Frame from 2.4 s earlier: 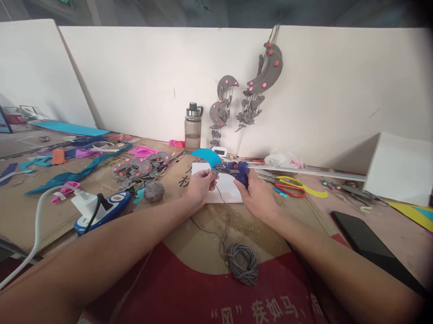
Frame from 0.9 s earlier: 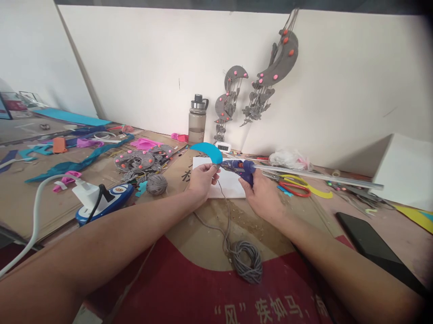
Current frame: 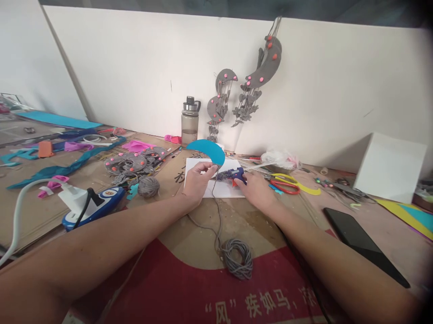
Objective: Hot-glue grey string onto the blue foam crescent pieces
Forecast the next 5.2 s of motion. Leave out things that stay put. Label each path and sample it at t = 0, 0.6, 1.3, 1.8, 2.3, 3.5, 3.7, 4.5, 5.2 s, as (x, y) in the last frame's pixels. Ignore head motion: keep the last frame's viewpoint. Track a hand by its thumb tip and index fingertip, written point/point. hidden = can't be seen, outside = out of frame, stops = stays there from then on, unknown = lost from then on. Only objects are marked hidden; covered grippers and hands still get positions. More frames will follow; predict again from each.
blue foam crescent: (210, 148) (218, 153) (218, 152) (220, 152) (221, 152) (235, 161) (238, 162) (240, 167) (229, 159)
left hand: (216, 167)/(216, 169) (221, 172)/(222, 173) (222, 172)/(222, 173) (224, 172)/(223, 176) (224, 172)/(224, 178) (225, 175)/(220, 179) (227, 176)/(222, 178) (229, 176)/(226, 177) (220, 170)/(219, 173)
right hand: (238, 178)/(242, 179) (224, 178)/(228, 177) (235, 172)/(234, 179) (232, 173)/(231, 176) (232, 173)/(233, 179) (229, 177)/(230, 179) (229, 178)/(230, 178) (230, 177)/(231, 178) (214, 199)/(210, 202)

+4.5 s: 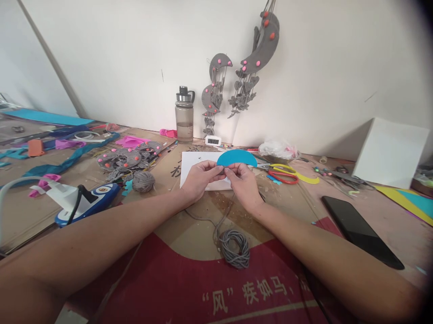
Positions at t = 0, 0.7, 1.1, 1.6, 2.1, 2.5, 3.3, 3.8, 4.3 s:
blue foam crescent: (236, 157) (224, 150) (222, 148) (218, 130) (186, 34) (166, 24) (217, 135) (221, 143) (218, 146)
dark blue hot glue gun: (227, 167) (227, 167) (227, 167) (227, 167) (227, 167) (227, 167) (229, 168) (259, 150) (238, 150)
loosely coiled grey string: (234, 247) (235, 244) (234, 244) (233, 242) (215, 208) (223, 196) (241, 226) stops
left hand: (225, 168)/(222, 169) (216, 162)/(214, 165) (214, 159)/(213, 164) (209, 146)/(208, 150) (184, 75)/(190, 76) (168, 62)/(170, 62) (209, 148)/(209, 151) (212, 153)/(212, 156) (214, 156)/(212, 160)
right hand: (226, 168)/(227, 169) (209, 191)/(206, 194) (214, 189)/(208, 192) (226, 170)/(224, 175) (205, 195)/(196, 194) (223, 171)/(214, 183) (234, 175)/(241, 177) (250, 162)/(255, 158) (234, 162)/(234, 157)

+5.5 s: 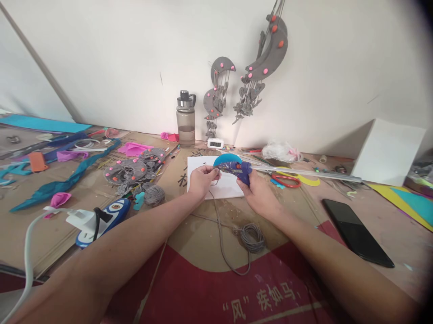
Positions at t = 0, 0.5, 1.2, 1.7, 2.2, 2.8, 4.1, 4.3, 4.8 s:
blue foam crescent: (227, 158) (225, 157) (222, 152) (237, 159) (242, 165) (242, 166) (244, 167) (246, 167) (244, 172)
left hand: (220, 168)/(219, 172) (219, 167)/(217, 171) (215, 164)/(215, 167) (226, 170)/(225, 173) (230, 174)/(229, 177) (231, 175)/(229, 177) (229, 173)/(229, 177) (229, 174)/(228, 178) (236, 179)/(228, 176)

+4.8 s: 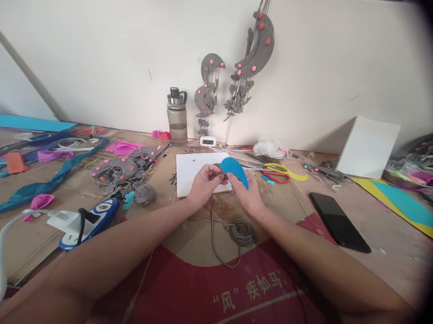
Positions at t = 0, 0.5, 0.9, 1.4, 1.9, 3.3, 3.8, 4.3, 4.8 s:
blue foam crescent: (234, 168) (212, 158) (216, 157) (212, 158) (204, 155) (212, 159) (212, 159) (213, 159) (225, 168)
dark blue hot glue gun: hidden hidden hidden hidden (229, 171) hidden (237, 165) (244, 169) (254, 175)
left hand: (226, 175)/(219, 173) (223, 173)/(218, 174) (225, 174)/(220, 176) (224, 171)/(220, 175) (216, 166)/(214, 171) (222, 173)/(220, 176) (222, 173)/(220, 176) (223, 174)/(221, 178) (234, 184)/(231, 187)
right hand: (229, 174)/(229, 180) (226, 176)/(230, 174) (228, 175)/(228, 177) (228, 175)/(229, 173) (233, 172)/(235, 171) unknown

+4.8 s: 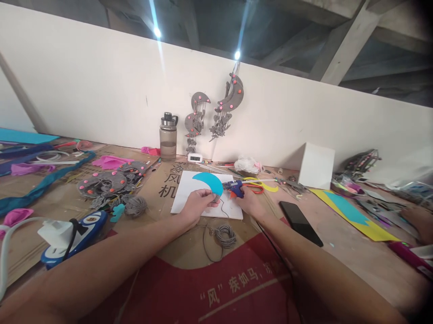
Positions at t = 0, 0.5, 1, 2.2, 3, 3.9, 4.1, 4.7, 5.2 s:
blue foam crescent: (210, 180) (199, 171) (200, 173) (199, 171) (199, 171) (194, 170) (193, 170) (201, 169) (206, 172)
dark blue hot glue gun: (235, 187) (247, 160) hidden (229, 184) (226, 187) (228, 186) (228, 186) (226, 189) (220, 187)
left hand: (219, 194)/(216, 196) (208, 182)/(207, 184) (208, 185)/(206, 187) (208, 184)/(206, 186) (207, 184)/(205, 186) (204, 180)/(202, 184) (202, 179)/(201, 182) (208, 182)/(206, 185) (212, 185)/(210, 188)
right hand: (236, 197)/(237, 192) (241, 173)/(249, 167) unknown

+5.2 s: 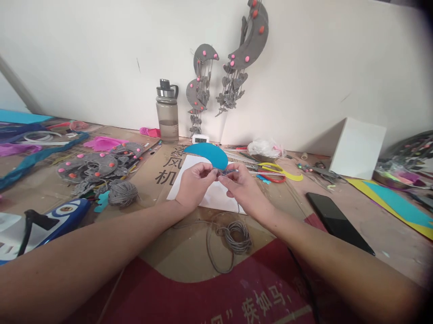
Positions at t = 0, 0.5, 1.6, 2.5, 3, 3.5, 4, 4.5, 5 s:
blue foam crescent: (211, 152) (214, 153) (215, 155) (222, 156) (234, 163) (235, 166) (221, 152) stops
dark blue hot glue gun: (231, 173) (231, 173) (231, 173) (231, 173) (231, 173) (231, 173) (231, 173) (236, 174) (249, 161)
left hand: (219, 170)/(217, 174) (220, 171)/(218, 174) (219, 172)/(217, 175) (226, 180)/(217, 173) (221, 171)/(218, 171) (223, 175)/(222, 176) (211, 162)/(212, 167) stops
right hand: (220, 177)/(227, 170) (229, 172)/(230, 176) (227, 176)/(227, 178) (227, 176)/(227, 179) (227, 175)/(226, 179) (224, 178)/(224, 182) (242, 167)/(242, 168) (241, 184)/(246, 175) (247, 173)/(248, 171)

